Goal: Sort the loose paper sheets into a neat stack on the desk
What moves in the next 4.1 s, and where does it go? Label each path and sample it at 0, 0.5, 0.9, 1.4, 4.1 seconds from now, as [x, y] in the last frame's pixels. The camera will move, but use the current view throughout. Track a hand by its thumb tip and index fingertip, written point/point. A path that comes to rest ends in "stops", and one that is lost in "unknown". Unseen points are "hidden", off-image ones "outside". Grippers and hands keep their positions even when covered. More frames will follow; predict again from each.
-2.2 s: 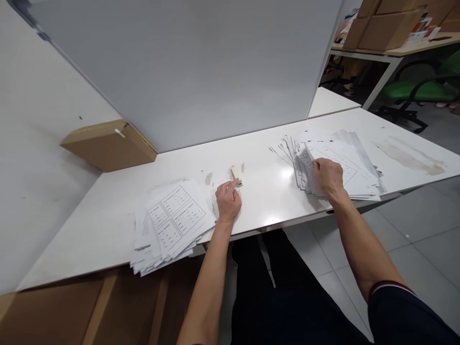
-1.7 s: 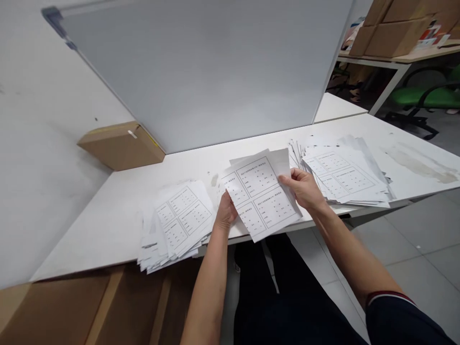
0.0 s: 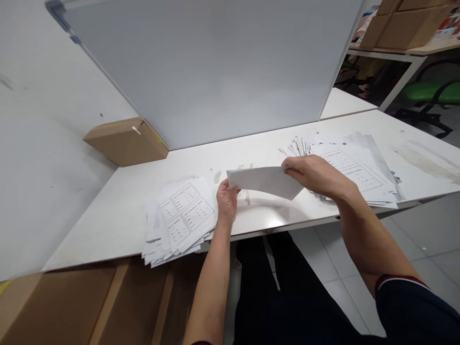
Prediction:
printed paper sheets: [264, 181] [262, 185] [258, 163] [264, 193] [192, 207]
left hand: [237, 186]/[233, 180] [249, 190]/[248, 189] [239, 185]/[231, 170] [242, 189]/[241, 183] [245, 190]/[245, 182]
right hand: [287, 172]/[286, 176] [278, 176]/[277, 178] [278, 167]/[276, 165] [270, 183]/[270, 178] [224, 183]/[225, 178]

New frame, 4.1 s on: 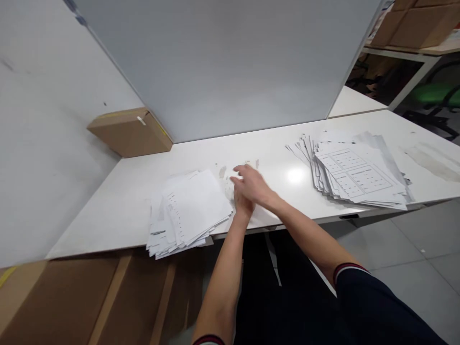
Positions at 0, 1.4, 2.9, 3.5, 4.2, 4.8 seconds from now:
printed paper sheets: [355, 172] [265, 188] [265, 168] [273, 175] [272, 184] [286, 205]
left hand: [251, 185]/[252, 177] [253, 183]/[253, 182] [251, 179]/[249, 172] [249, 182]/[239, 172] [258, 190]/[256, 190] [246, 185]/[245, 177]
right hand: [232, 177]/[232, 173] [321, 163]/[328, 160] [288, 169]/[286, 171] [296, 169]/[293, 174] [291, 178]/[289, 181] [293, 195]/[294, 200]

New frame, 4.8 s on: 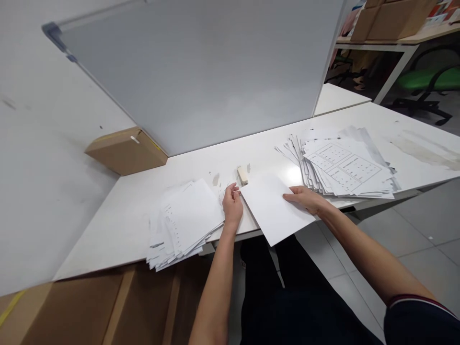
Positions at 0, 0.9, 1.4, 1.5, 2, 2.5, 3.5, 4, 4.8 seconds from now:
printed paper sheets: [276, 206] [274, 200] [219, 206] [214, 207] [193, 210] stops
printed paper sheets: [344, 165] [344, 165] [344, 165] [344, 165] [344, 165] [344, 164] [265, 192] [263, 192] [271, 193]
left hand: [237, 191]/[236, 183] [238, 193]/[245, 180] unknown
right hand: [281, 196]/[283, 201] [281, 191]/[281, 195] [238, 189]/[238, 193] unknown

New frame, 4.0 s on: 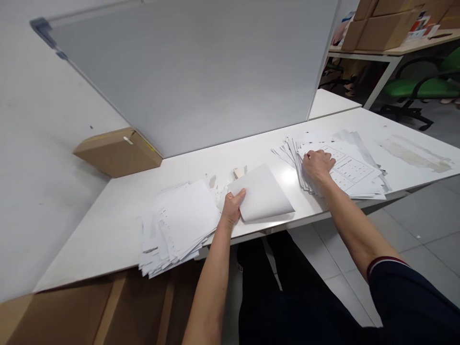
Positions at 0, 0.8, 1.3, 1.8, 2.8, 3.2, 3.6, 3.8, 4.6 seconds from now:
printed paper sheets: [262, 195] [269, 195] [273, 200] [258, 198] [242, 175] [253, 180] [253, 186] [253, 183] [274, 202]
left hand: [246, 190]/[247, 186] [244, 188]/[245, 189] [243, 188]/[246, 188] [239, 186]/[243, 183] [228, 181]/[231, 184] [236, 192]/[226, 179] [240, 191]/[241, 189] [233, 188]/[234, 184] [234, 192]/[237, 177]
right hand: [307, 155]/[308, 158] [286, 155]/[288, 159] [272, 154]/[274, 159] [260, 167]/[262, 165] [261, 177]/[258, 174] [275, 171]/[272, 175] [267, 177]/[270, 179] [267, 174]/[272, 178] [280, 193]/[282, 196]

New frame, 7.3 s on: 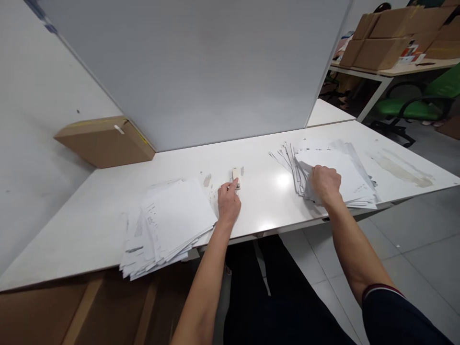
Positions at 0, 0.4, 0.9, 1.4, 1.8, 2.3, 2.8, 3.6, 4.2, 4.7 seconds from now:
paper sheets with handwriting: [335, 173] [253, 188] [254, 193] [252, 193] [247, 195] [249, 192] [251, 182] [247, 182] [254, 196] [254, 197]
left hand: [234, 193]/[237, 180] [236, 188]/[240, 182] [240, 187]/[241, 184] [239, 187]/[240, 184] [237, 187]/[238, 184] [235, 185]/[238, 186] [231, 182]/[227, 172] [219, 176]/[220, 179] [239, 198]/[237, 191] [238, 200]/[241, 195]
right hand: [315, 169]/[314, 175] [273, 174]/[270, 188] [309, 173]/[316, 176] [310, 173]/[311, 181] [354, 148]/[337, 159] [267, 173]/[266, 181] [268, 176]/[264, 170] [264, 182]/[260, 179] [262, 187]/[265, 188] [257, 190]/[264, 189]

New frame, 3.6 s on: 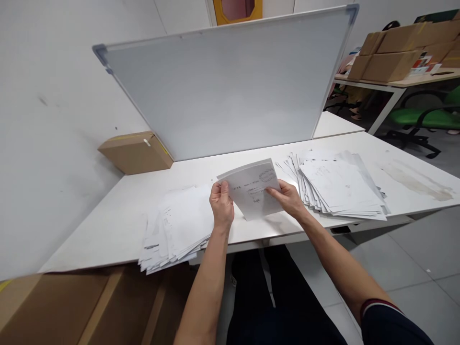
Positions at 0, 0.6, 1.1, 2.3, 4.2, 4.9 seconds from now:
paper sheets with handwriting: [252, 188] [258, 201] [258, 202] [273, 218] [193, 216] [193, 216]
left hand: [227, 182]/[228, 185] [245, 203]/[243, 197] [244, 205]/[247, 201] [234, 194]/[236, 185] unknown
right hand: [267, 189]/[264, 186] [265, 193]/[269, 194] [261, 196]/[268, 195] [278, 208]/[278, 210] [238, 189]/[243, 192] [322, 179]/[323, 184]

